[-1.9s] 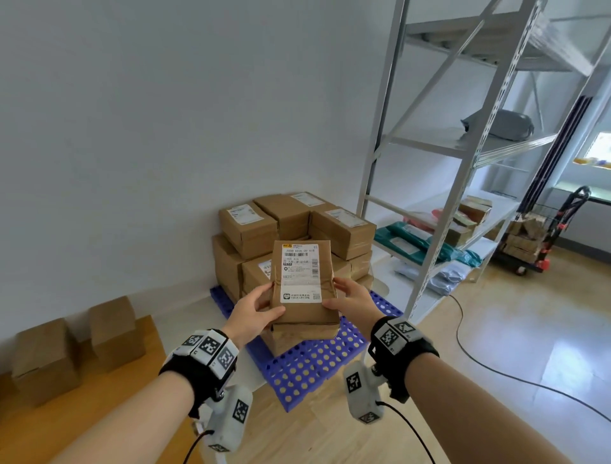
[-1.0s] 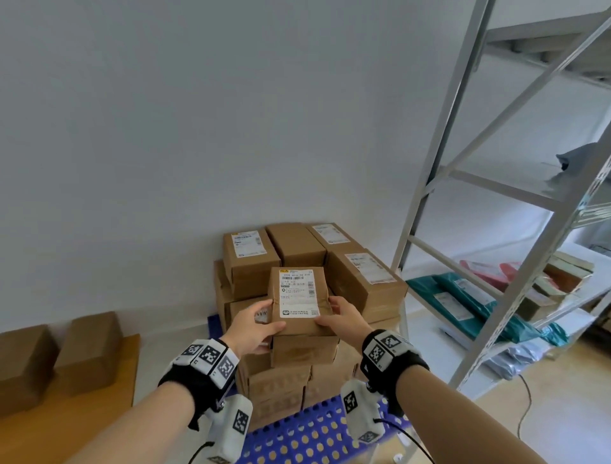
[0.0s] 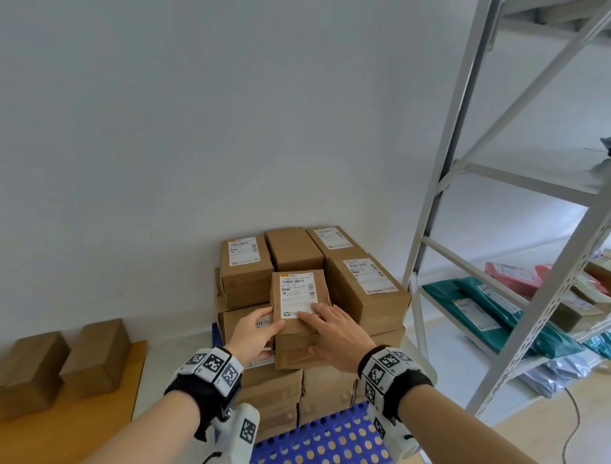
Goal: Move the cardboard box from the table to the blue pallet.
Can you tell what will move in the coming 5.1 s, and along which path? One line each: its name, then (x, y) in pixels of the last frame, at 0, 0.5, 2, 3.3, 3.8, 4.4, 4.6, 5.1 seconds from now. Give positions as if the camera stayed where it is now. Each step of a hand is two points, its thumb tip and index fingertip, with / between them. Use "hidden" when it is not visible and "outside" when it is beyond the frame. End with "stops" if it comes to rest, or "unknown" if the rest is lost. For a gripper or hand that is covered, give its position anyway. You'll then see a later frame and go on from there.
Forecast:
cardboard box with white shipping label: (301, 313) (311, 298) (317, 302) stops
left hand: (284, 320)/(277, 306) (299, 312)/(290, 300) outside outside outside outside outside outside
right hand: (310, 344)/(298, 307) (328, 328)/(313, 297) outside outside outside outside outside outside

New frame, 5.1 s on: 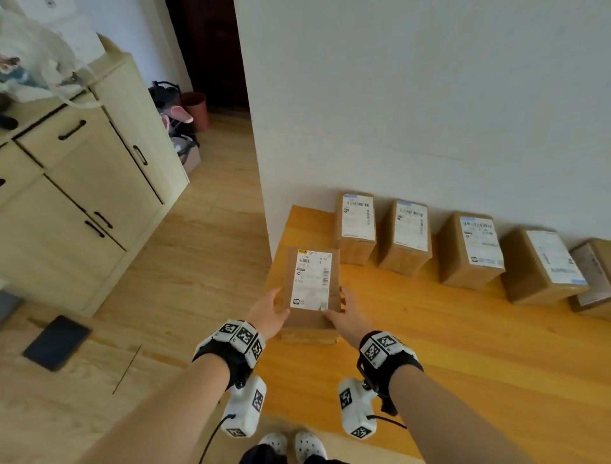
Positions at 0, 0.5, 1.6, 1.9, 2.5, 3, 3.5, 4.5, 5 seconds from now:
cardboard box with white shipping label: (311, 292) (311, 297) (501, 380) outside outside outside outside outside outside
left hand: (289, 309)/(279, 284) (287, 311)/(285, 284) (479, 405)/(485, 361) outside outside outside outside outside outside
right hand: (326, 309)/(340, 284) (322, 313)/(339, 284) (543, 445)/(583, 407) outside outside outside outside outside outside

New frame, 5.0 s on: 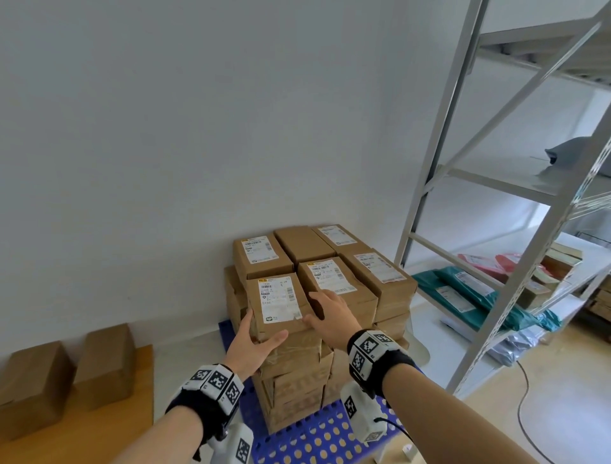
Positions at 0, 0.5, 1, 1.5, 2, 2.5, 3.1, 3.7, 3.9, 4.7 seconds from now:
small plain cardboard box: (105, 365) (105, 365) (105, 365) (105, 365) (105, 365) (105, 365) (105, 365) (112, 357) (113, 357) (112, 339)
left hand: (292, 331)/(258, 305) (294, 322)/(263, 298) (291, 319)/(259, 297) (227, 361)/(209, 339) (126, 439)/(100, 414) (50, 437)/(42, 416) (72, 388)/(62, 371) (90, 370)/(82, 360) (93, 372)/(84, 360) (92, 375)/(78, 344)
right hand: (307, 313)/(311, 288) (313, 307)/(320, 291) (313, 305)/(319, 287) (267, 329)/(268, 304) (199, 383)/(199, 353) (123, 387)/(135, 360) (104, 369)/(123, 348) (111, 369)/(131, 343) (112, 371)/(131, 344) (121, 367)/(135, 326)

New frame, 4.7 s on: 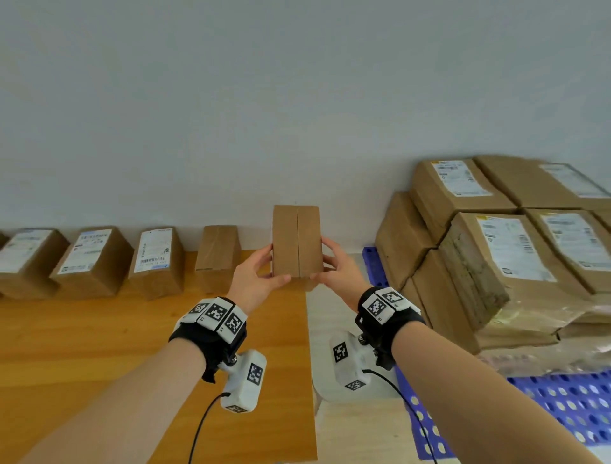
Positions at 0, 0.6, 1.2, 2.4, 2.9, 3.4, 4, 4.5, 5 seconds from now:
small plain cardboard box: (297, 245) (425, 276) outside (589, 161) (567, 171) (575, 169) (584, 158) stops
left hand: (290, 278)/(274, 243) (476, 383)/(422, 291) outside outside outside/(598, 147) outside outside (530, 407)/(490, 353) (332, 418)/(309, 370)
right hand: (311, 277)/(320, 238) (490, 371)/(492, 283) outside outside outside outside outside (575, 356)/(541, 299) (376, 376)/(354, 331)

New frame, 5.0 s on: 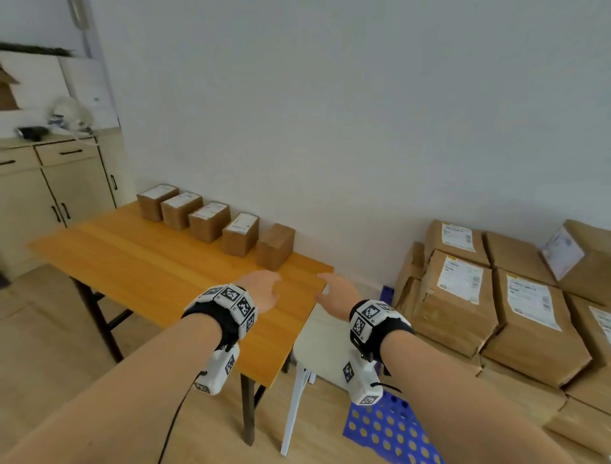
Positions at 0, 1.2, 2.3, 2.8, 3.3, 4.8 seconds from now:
small taped cardboard box: (275, 246) (275, 246) (278, 245) (271, 247) (266, 248) (444, 246)
left hand: (280, 289)/(282, 271) (238, 242)/(244, 237) (265, 239)/(269, 230) (256, 245)/(261, 233) (242, 248)/(254, 232) (424, 254)/(432, 218)
right hand: (316, 292)/(318, 271) (266, 248)/(277, 245) (274, 246)/(289, 241) (264, 251)/(283, 244) (254, 256)/(279, 246) (451, 263)/(485, 242)

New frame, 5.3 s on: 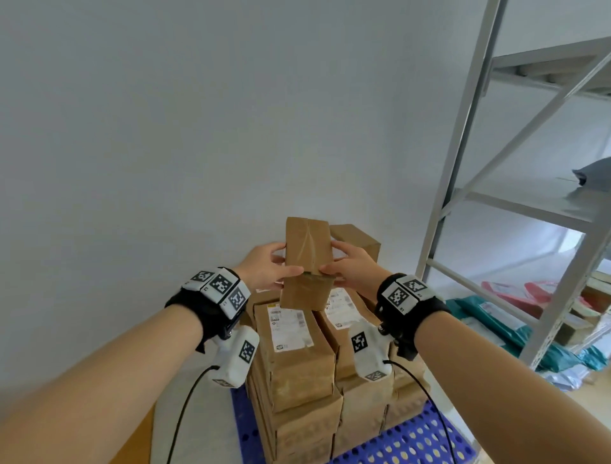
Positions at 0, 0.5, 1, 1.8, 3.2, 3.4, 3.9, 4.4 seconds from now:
small taped cardboard box: (307, 262) (316, 253) (322, 252) (327, 251) (328, 253) (328, 253) (328, 253) hidden
left hand: (303, 270)/(292, 243) (314, 253)/(306, 241) (320, 249)/(304, 240) (328, 247)/(309, 239) (238, 326)/(226, 307) (182, 394)/(173, 365) outside outside
right hand: (319, 270)/(328, 242) (324, 250)/(327, 230) (328, 241)/(321, 236) (345, 236)/(341, 233) (272, 306)/(259, 288) (235, 362)/(223, 336) outside outside

